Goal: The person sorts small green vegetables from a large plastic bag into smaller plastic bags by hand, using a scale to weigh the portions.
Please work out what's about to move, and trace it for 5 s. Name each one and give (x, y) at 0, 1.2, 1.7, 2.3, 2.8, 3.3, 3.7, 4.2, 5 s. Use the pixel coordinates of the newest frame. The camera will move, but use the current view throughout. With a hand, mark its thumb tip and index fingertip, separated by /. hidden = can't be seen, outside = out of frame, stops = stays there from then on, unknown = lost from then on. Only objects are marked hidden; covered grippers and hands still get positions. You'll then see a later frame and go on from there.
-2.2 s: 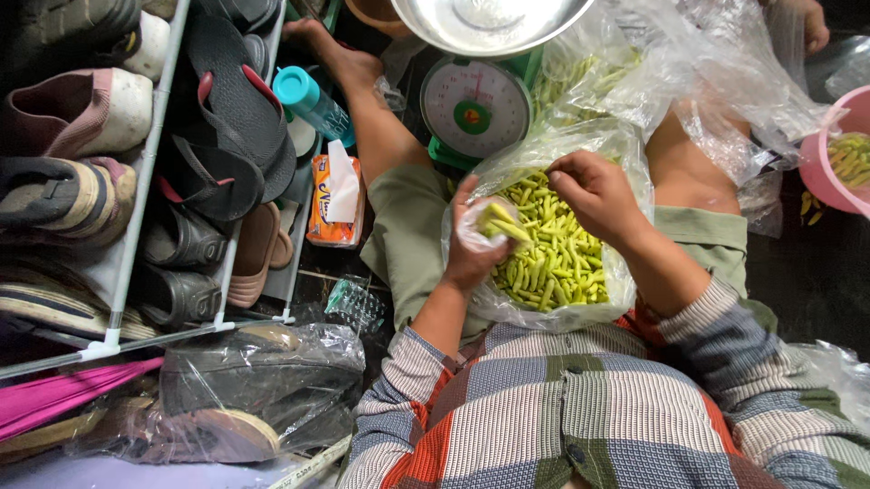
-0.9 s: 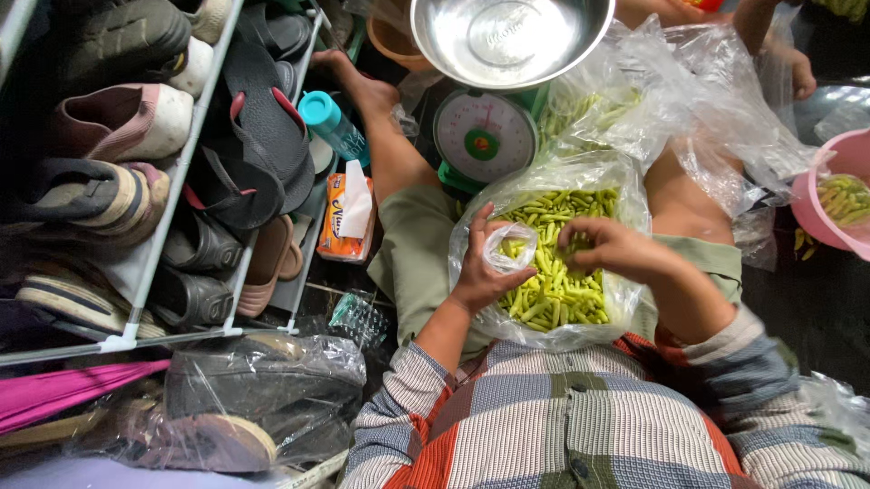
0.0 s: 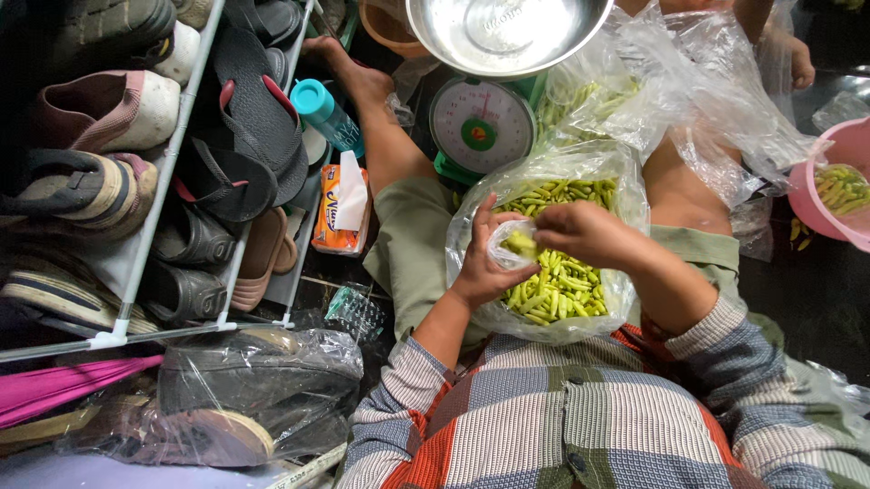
small clear plastic bag of green chilies: (514, 246) hidden (560, 41) (560, 41) (560, 41) (560, 41) (560, 29) (553, 96) (559, 299)
left hand: (536, 270)/(488, 193) (519, 268)/(505, 231) (465, 184)/(465, 184) (462, 193)/(462, 202) (457, 190)/(456, 195) (527, 185)/(506, 147) (576, 88)/(563, 62) (576, 159)/(565, 151) (553, 282)/(544, 270)

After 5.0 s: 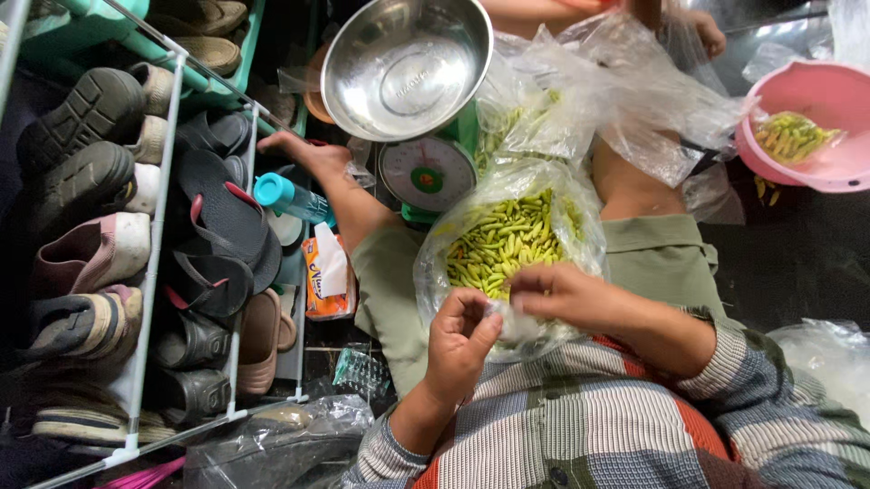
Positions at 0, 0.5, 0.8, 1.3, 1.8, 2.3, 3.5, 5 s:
small clear plastic bag of green chilies: (517, 323) (504, 327) (506, 318) (533, 308) (551, 278) (578, 259) (515, 310) (516, 297)
left hand: (495, 313)/(487, 302) (513, 342)/(492, 296) (482, 324)/(473, 297) (493, 359)/(454, 264) (544, 320)/(548, 311) (529, 313)/(539, 301) (502, 275)/(499, 251) (506, 276)/(506, 273)
right hand: (514, 296)/(504, 284) (509, 317)/(501, 299) (537, 299)/(535, 278) (499, 317)/(487, 286) (546, 262)/(549, 258) (541, 325)/(486, 309) (511, 274)/(509, 272) (513, 275)/(515, 269)

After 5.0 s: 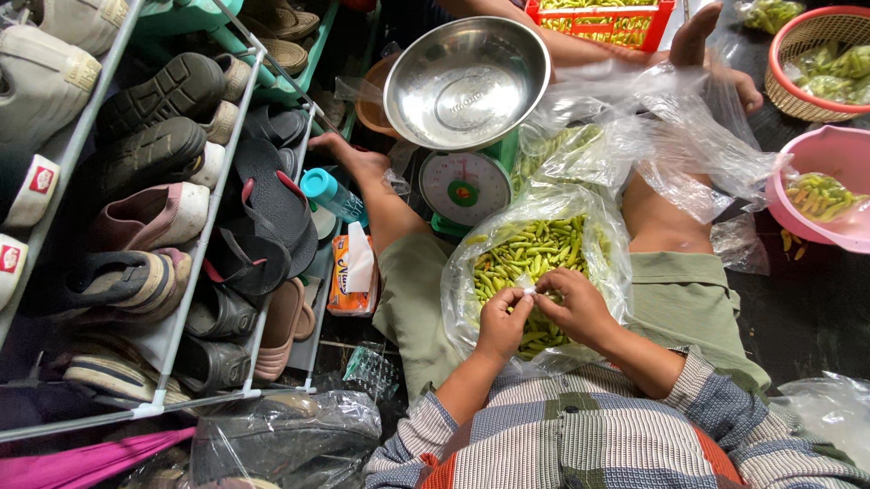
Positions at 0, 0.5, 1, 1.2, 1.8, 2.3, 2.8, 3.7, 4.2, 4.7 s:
small clear plastic bag of green chilies: (537, 319) (544, 330) (677, 228) outside (860, 175) stops
small clear plastic bag: hidden hidden hidden hidden hidden (601, 155) (546, 242) (537, 274) (549, 293) (531, 290)
left hand: (529, 298)/(529, 295) (541, 303)/(556, 298) (553, 320)/(551, 280) (551, 315)/(551, 290) (562, 326)/(559, 305) (539, 300)/(540, 285) (512, 278)/(510, 271) (506, 296)/(509, 295) (546, 344)/(541, 331) (537, 325)/(537, 324)
right hand: (536, 297)/(538, 293) (548, 295)/(551, 296) (737, 219)/(743, 219) (842, 172)/(844, 166) (594, 162)/(607, 147) (584, 151)/(602, 150) (523, 297)/(521, 288) (527, 312)/(524, 298) (566, 332)/(559, 319) (569, 332)/(559, 320)

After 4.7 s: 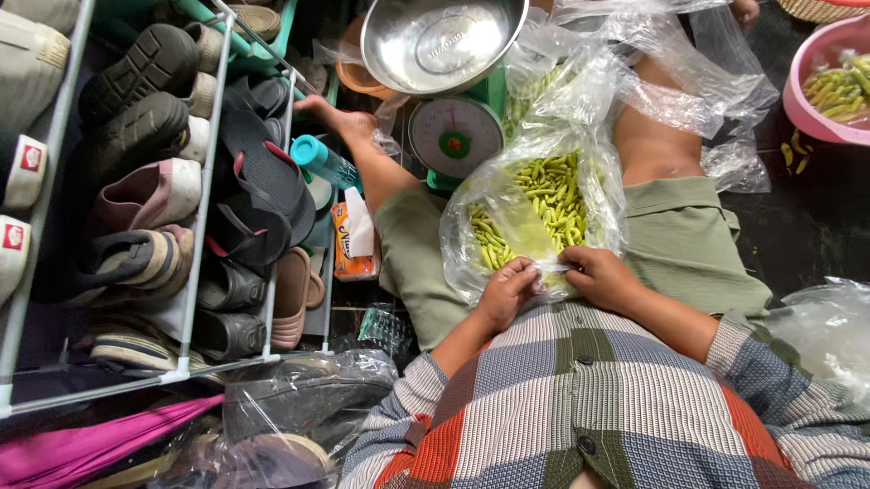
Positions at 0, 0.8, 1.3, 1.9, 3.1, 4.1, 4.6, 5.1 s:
small clear plastic bag: (527, 238) (535, 237) (528, 216) (523, 223) (521, 230) (497, 243) (492, 250) (495, 258)
left hand: (535, 270)/(536, 269) (547, 289)/(542, 278) (527, 256)/(527, 254) (533, 267)/(524, 254) (533, 253)/(533, 245) (516, 246)/(484, 202) (518, 244)/(482, 216) (515, 251)/(479, 221)
right hand: (568, 274)/(557, 265) (572, 271)/(563, 263) (561, 260)/(549, 257) (557, 248)/(550, 251) (548, 257)/(539, 250) (522, 257)/(530, 209) (526, 286)/(527, 239) (533, 297)/(526, 231)

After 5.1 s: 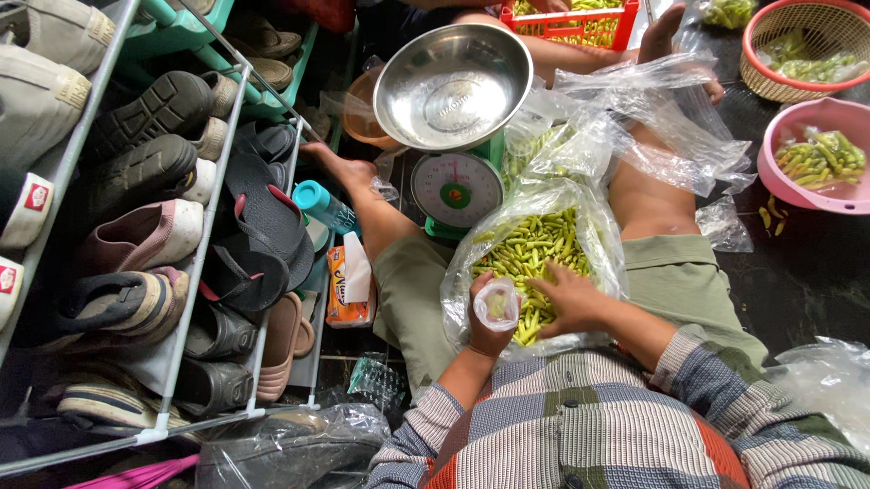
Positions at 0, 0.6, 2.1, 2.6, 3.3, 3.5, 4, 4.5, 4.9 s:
small clear plastic bag: (498, 306) (495, 307) (514, 274) (518, 281) (518, 293) (513, 297) (524, 303) (481, 278) (486, 276)
handful of green chilies: hidden hidden (519, 258) (515, 276) hidden hidden hidden hidden hidden
left hand: (517, 300)/(482, 268) (514, 298)/(483, 271) (536, 295)/(493, 240) (539, 298)/(480, 240) (546, 311)/(493, 246) (543, 314)/(493, 249) (541, 319)/(481, 257) (518, 294)/(470, 242) (519, 291)/(456, 237)
right hand: (535, 346)/(526, 279) (532, 331)/(522, 288) (528, 284)/(520, 250) (536, 266)/(527, 259) (532, 282)/(525, 279) (524, 293)/(514, 294) (519, 286)/(517, 280) (520, 279)/(525, 251) (526, 337)/(523, 291)

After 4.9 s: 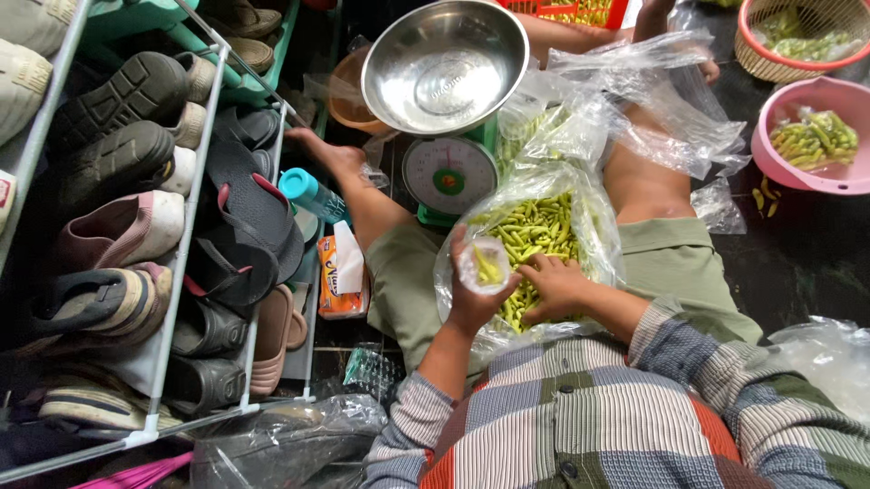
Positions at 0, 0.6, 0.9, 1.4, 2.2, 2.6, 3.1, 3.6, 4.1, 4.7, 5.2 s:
small clear plastic bag: (484, 265) (490, 268) (497, 271) (482, 264) (511, 270) (509, 271) (474, 263) (476, 260) (476, 262) (474, 262) (502, 267)
handful of green chilies: hidden hidden (533, 292) (552, 247) (514, 256) hidden hidden hidden hidden hidden hidden
handful of green chilies: hidden hidden hidden hidden hidden hidden hidden hidden hidden (533, 279) (548, 208)
left hand: (518, 279)/(451, 226) (520, 284)/(459, 230) (523, 288)/(462, 231) (516, 278)/(456, 228) (534, 287)/(475, 228) (540, 291)/(478, 230) (509, 273)/(436, 232) (508, 271)/(438, 230) (508, 271)/(442, 229) (507, 274)/(443, 230) (537, 282)/(474, 229)
right hand: (524, 324)/(520, 278) (528, 320)/(527, 288) (527, 312)/(523, 287) (544, 236)/(536, 230) (515, 251)/(505, 230) (520, 253)/(488, 248) (514, 274)/(520, 258) (517, 331)/(512, 290) (520, 333)/(510, 293) (533, 300)/(517, 277) (535, 230)/(527, 198)

